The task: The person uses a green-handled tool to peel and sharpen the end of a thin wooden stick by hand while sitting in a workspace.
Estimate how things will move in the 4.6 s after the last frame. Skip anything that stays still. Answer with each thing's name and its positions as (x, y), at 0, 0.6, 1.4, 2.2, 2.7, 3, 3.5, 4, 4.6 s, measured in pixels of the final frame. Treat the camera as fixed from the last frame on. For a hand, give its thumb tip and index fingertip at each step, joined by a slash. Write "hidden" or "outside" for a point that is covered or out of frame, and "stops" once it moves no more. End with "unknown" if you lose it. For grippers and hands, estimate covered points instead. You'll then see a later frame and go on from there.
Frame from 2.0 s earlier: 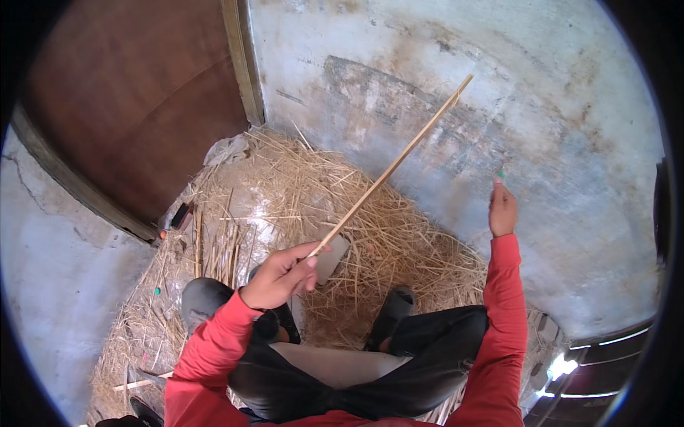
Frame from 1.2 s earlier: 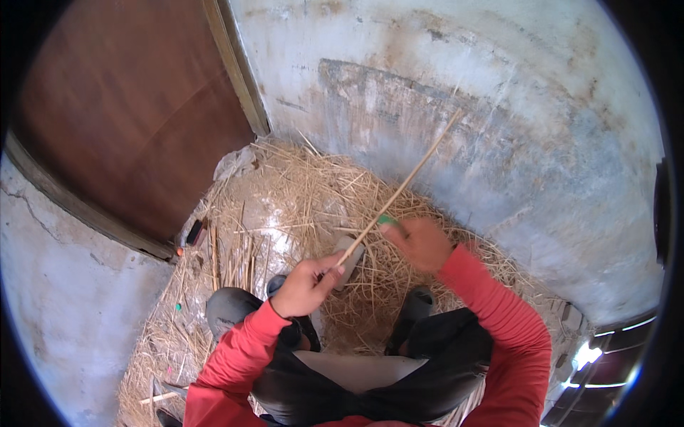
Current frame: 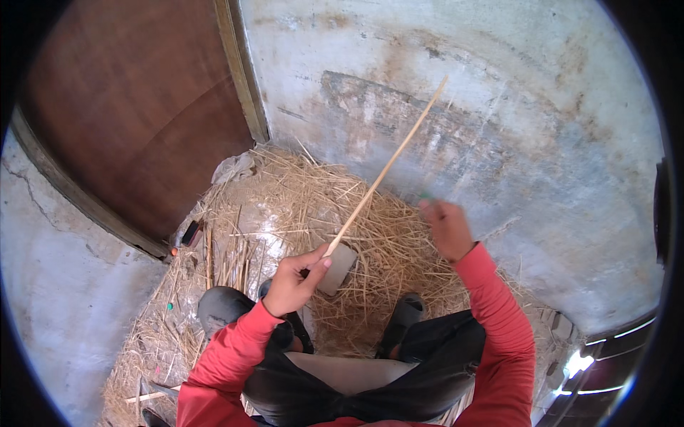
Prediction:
thin wooden stick: (378, 180) (386, 215) (386, 158) (359, 201) (393, 246) (365, 211) (436, 252) (351, 219) (395, 248)
green-handled utility knife: (426, 199) (425, 183) (422, 185) (365, 228) (498, 189) (475, 179) (425, 190) (365, 231) (505, 179)
left hand: (328, 264)/(329, 247) (331, 285)/(330, 272) (344, 260)/(342, 234) (344, 251)/(347, 226) (340, 306)/(349, 281) (337, 271)/(342, 243) (352, 314)/(363, 288) (325, 274)/(326, 250) (328, 310)/(337, 288)
right hand: (422, 202)/(431, 225) (422, 186)/(427, 201) (403, 188)/(402, 191) (360, 235)/(369, 233) (497, 186)/(494, 203) (472, 178)/(468, 198) (420, 191)/(424, 207) (364, 230)/(373, 235) (501, 180)/(492, 194)

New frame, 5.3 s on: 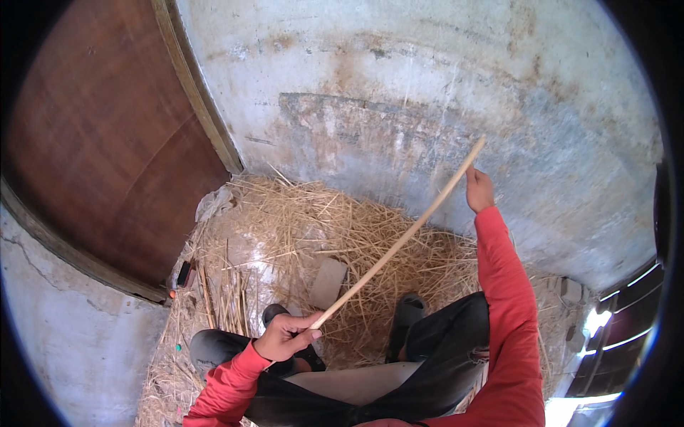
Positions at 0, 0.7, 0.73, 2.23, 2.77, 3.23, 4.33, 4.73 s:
thin wooden stick: (389, 254) (366, 235) (362, 236) (313, 251) (340, 289) (316, 243) (324, 256) (308, 202)
green-handled utility knife: (472, 165) (365, 252) (369, 243) (320, 282) (422, 169) (432, 180) (381, 220) (361, 232)
left hand: (317, 331)/(326, 311) (311, 318)/(322, 297) (310, 317)/(320, 297) (301, 293)/(311, 274) (322, 322)/(334, 301) (308, 292)/(319, 271) (299, 271)/(297, 254) (302, 246)/(308, 227)
right hand: (465, 162)/(463, 179) (363, 253)/(368, 246) (365, 246)/(368, 241) (315, 290)/(336, 287) (420, 168)/(427, 184) (417, 183)/(419, 196) (375, 225)/(376, 212) (354, 241)/(366, 242)

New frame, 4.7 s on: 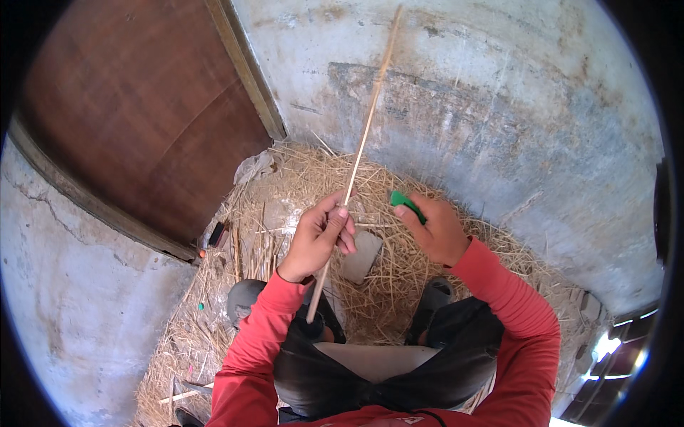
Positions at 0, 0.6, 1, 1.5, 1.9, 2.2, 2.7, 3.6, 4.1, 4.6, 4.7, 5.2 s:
thin wooden stick: (356, 168) (358, 220) (359, 229) (385, 278) (372, 229) (338, 192) (293, 217) (367, 200) (375, 216) (386, 230) (389, 236) (388, 236)
green-handled utility knife: (406, 204) (383, 201) (375, 230) (525, 145) (468, 165) (385, 231) (391, 232) (426, 193) (396, 210) (444, 164) (456, 157) (523, 173)
left hand: (346, 211)/(353, 194) (352, 241)/(363, 226) (350, 252)/(358, 234) (349, 305)/(365, 287) (353, 264)/(369, 249) (348, 234)/(353, 225) (355, 236)/(354, 215) (345, 247)/(362, 232) (352, 262)/(362, 241) (359, 278)/(367, 253) (364, 281)/(372, 257) (343, 292)/(361, 275)
right hand: (399, 212)/(409, 215) (385, 201)/(399, 210) (376, 229)/(388, 226) (510, 150)/(512, 162) (451, 166)/(451, 178) (374, 245)/(381, 238) (389, 240)/(390, 229) (415, 202)/(423, 206) (384, 225)/(399, 228) (435, 166)/(439, 178) (453, 158)/(457, 169) (519, 167)/(517, 189)

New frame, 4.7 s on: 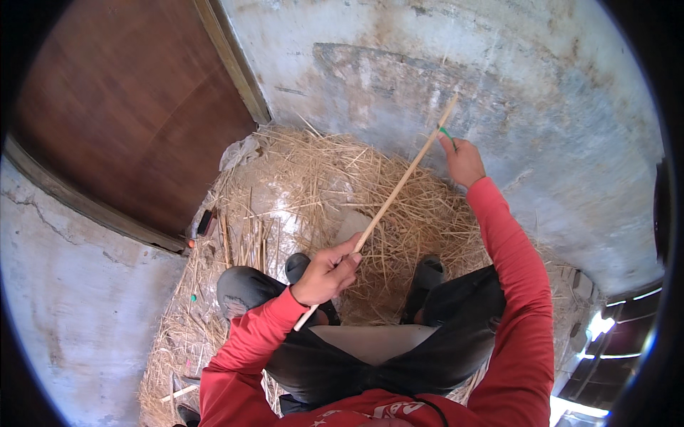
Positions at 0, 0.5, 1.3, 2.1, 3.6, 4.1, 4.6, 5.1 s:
thin wooden stick: (382, 211) (380, 211) (361, 190) (373, 204) (342, 152) (358, 190) (374, 208) (324, 175)
green-handled utility knife: (446, 133) (512, 150) (373, 203) (494, 155) (379, 195) (375, 178) (440, 122) (472, 144)
left hand: (357, 258)/(365, 233) (337, 270)/(355, 252) (342, 236)/(354, 223) (341, 259)/(353, 243) (331, 230)/(329, 202) (343, 248)/(341, 221) (346, 264)/(348, 241) (327, 244)/(326, 218)
right hand: (443, 134)/(447, 145) (508, 145)/(506, 166) (371, 203)/(382, 208) (490, 149)/(496, 162) (373, 203)/(380, 201) (367, 196)/(377, 198) (437, 127)/(438, 134) (468, 144)/(469, 144)

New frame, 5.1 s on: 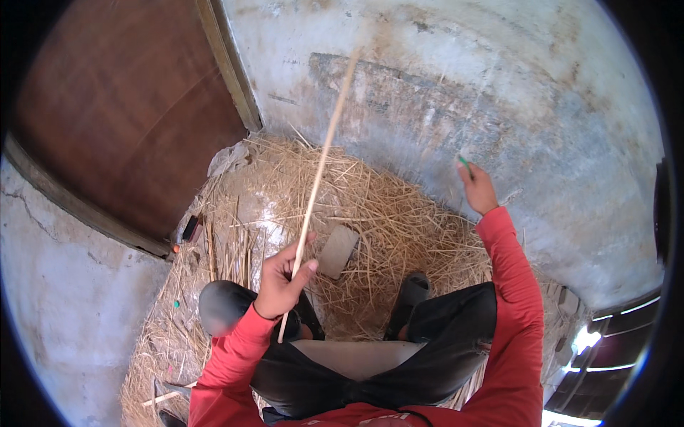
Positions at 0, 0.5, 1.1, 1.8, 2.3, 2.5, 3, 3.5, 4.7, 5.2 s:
thin wooden stick: (314, 192) (368, 198) (405, 240) (381, 217) (357, 196) (354, 196) (348, 214) (346, 226) (381, 202) (368, 200)
green-handled utility knife: (465, 164) (455, 151) (530, 162) (450, 160) (364, 208) (365, 204) (373, 187) (382, 174) (419, 156) (388, 174)
left hand: (314, 263)/(314, 236) (332, 266)/(339, 249) (334, 301)/(340, 280) (336, 280)/(338, 259) (339, 262)/(336, 236) (330, 262)/(330, 240) (321, 262)/(336, 250) (320, 271)/(335, 261) (334, 273)/(339, 255) (327, 269)/(327, 250)
right hand: (461, 164)/(462, 165) (432, 149)/(438, 144) (514, 150)/(513, 151) (428, 157)/(421, 163) (341, 220)/(349, 224) (348, 213)/(358, 220) (357, 205)/(366, 213) (380, 176)/(381, 186) (418, 165)/(424, 180) (389, 183)/(390, 192)

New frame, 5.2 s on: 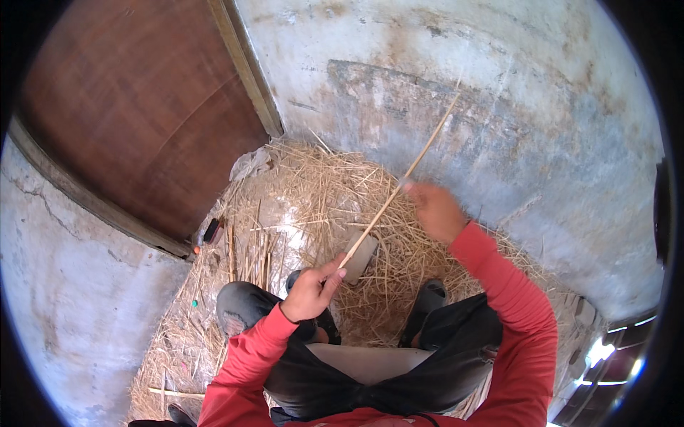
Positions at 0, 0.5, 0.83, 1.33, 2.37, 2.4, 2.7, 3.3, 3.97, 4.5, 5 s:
thin wooden stick: (385, 207) (384, 204) (375, 203) (370, 199) (329, 192) (326, 182) (345, 188) (360, 208) (380, 215) (357, 201) (367, 197)
green-handled utility knife: (404, 181) (407, 180) (393, 179) (356, 232) (349, 302) (348, 312) (352, 222) (375, 196) (428, 150) (359, 242) (393, 207)
left hand: (342, 275)/(343, 256) (342, 272)/(342, 253) (341, 268)/(341, 252) (340, 265)/(346, 248) (323, 245)/(320, 226) (319, 243)/(317, 225) (323, 248)/(332, 231) (335, 265)/(341, 246) (338, 281)/(347, 261) (336, 265)/(333, 246) (339, 263)/(338, 247)
right hand: (404, 191)/(407, 200) (408, 187)/(408, 196) (392, 190)/(399, 204) (363, 226)/(370, 242) (351, 300)/(346, 296) (349, 308)/(345, 303) (353, 236)/(358, 230) (370, 211)/(384, 217) (424, 160)/(430, 175) (354, 247)/(366, 243) (386, 214)/(395, 214)

